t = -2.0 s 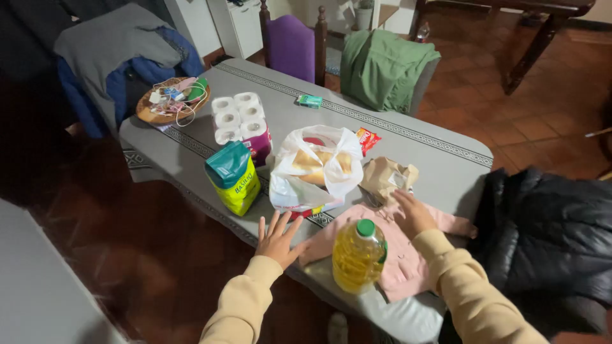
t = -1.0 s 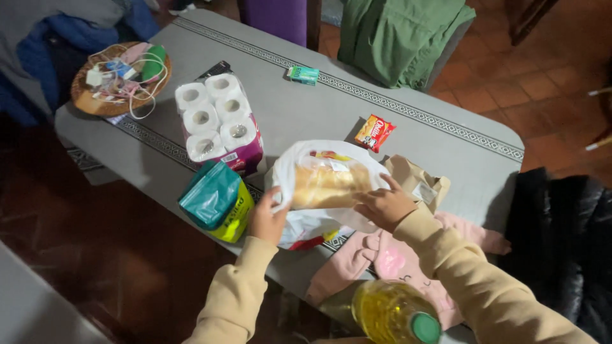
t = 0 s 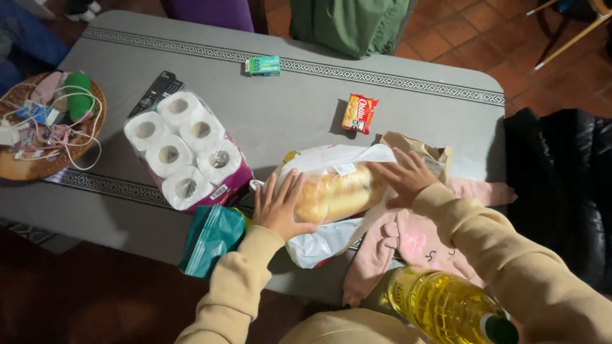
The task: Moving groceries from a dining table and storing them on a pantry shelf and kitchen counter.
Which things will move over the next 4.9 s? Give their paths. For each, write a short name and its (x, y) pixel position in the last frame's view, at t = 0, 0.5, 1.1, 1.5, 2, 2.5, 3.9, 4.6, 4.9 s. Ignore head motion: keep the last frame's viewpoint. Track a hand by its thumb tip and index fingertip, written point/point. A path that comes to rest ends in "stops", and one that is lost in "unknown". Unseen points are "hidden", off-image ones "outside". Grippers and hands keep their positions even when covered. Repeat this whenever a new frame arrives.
bread rolls in clear bag: (337, 193) (340, 195) (336, 193) (342, 199) (346, 204) (344, 183) outside outside outside
white plastic shopping bag: (330, 208) (341, 221) (341, 221) (341, 221) (341, 221) (341, 221) (341, 221) hidden hidden
left hand: (316, 232)/(303, 175) (313, 233)/(285, 186) (319, 221)/(300, 210) (322, 230)/(303, 231) (306, 232)/(300, 235) (287, 213)/(286, 192) outside outside outside
right hand: (390, 212)/(368, 162) (382, 214)/(379, 163) (384, 188)/(385, 165) (399, 188)/(393, 168) (408, 190)/(408, 168) (428, 186)/(438, 137) outside outside outside

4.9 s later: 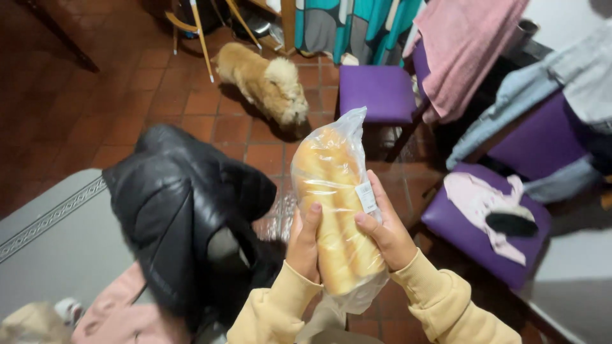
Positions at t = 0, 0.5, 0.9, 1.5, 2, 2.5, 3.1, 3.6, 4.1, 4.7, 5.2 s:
bread rolls in clear bag: (337, 212) (292, 44) outside outside outside outside outside outside outside outside outside
left hand: (315, 209)/(321, 195) (282, 68)/(286, 70) (240, 12)/(243, 18) outside outside outside outside outside outside outside outside
right hand: (360, 219)/(366, 175) (315, 74)/(316, 54) (264, 4)/outside outside outside outside outside outside outside outside outside

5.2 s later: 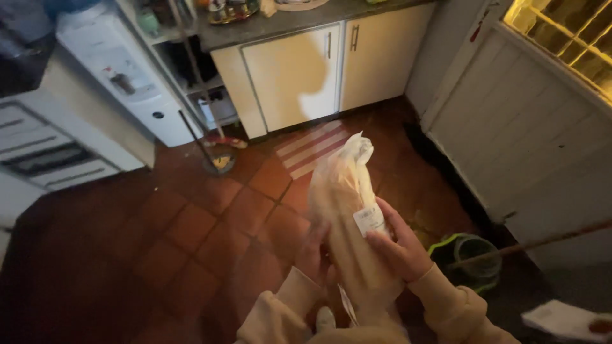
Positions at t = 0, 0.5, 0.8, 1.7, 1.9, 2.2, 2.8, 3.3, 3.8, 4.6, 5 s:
bread rolls in clear bag: (351, 222) (362, 30) outside outside outside outside outside outside outside hidden hidden
left hand: (340, 250)/(332, 220) (343, 62)/(351, 68) (351, 9)/(358, 16) outside outside outside outside outside outside outside (305, 25)/(292, 32)
right hand: (372, 239)/(372, 201) (375, 67)/(374, 56) (379, 8)/(377, 2) outside outside outside outside outside outside outside (288, 18)/(276, 24)

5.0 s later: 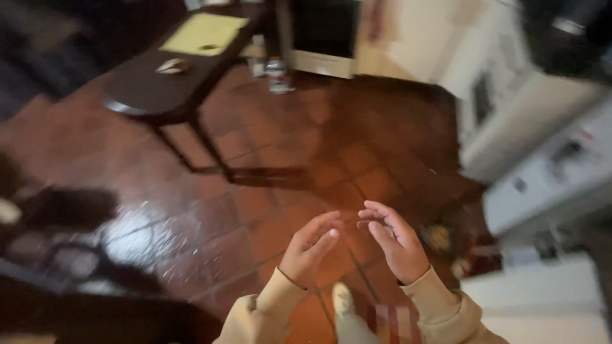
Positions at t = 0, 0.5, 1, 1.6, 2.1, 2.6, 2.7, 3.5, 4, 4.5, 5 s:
left hand: (332, 236)/(337, 217) (182, 135)/(184, 125) (81, 100)/(80, 94) outside outside outside outside outside outside outside outside
right hand: (374, 228)/(368, 205) (212, 118)/(204, 112) (103, 77)/(95, 73) (3, 40)/outside outside outside outside outside outside outside outside

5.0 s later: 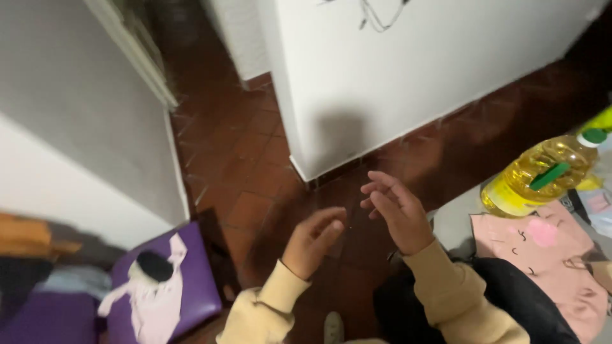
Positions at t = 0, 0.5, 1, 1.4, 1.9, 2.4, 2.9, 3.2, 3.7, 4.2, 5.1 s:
white plastic shopping bag: (598, 201) (598, 201) (598, 201) (598, 201) (598, 201) outside outside outside outside stops
left hand: (342, 228)/(345, 213) (406, 91)/(413, 90) (499, 37)/(508, 42) (586, 34)/(594, 40) outside outside outside outside outside outside outside
right hand: (376, 194)/(372, 174) (443, 98)/(444, 90) (535, 41)/(541, 36) outside outside outside outside outside outside outside outside

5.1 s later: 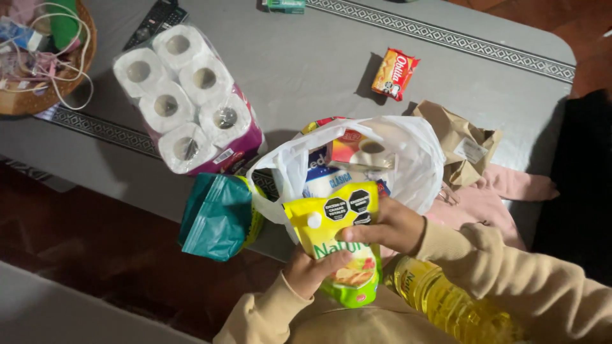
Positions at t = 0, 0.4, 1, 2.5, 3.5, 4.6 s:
yellow Natura mayonnaise pouch: (339, 244) (332, 253) (308, 231) outside outside outside
left hand: (344, 260)/(347, 238) (327, 264)/(333, 233) (282, 242)/(304, 230) outside outside outside
right hand: (351, 238)/(342, 231) (340, 247)/(333, 242) (338, 277)/(333, 266) outside outside outside

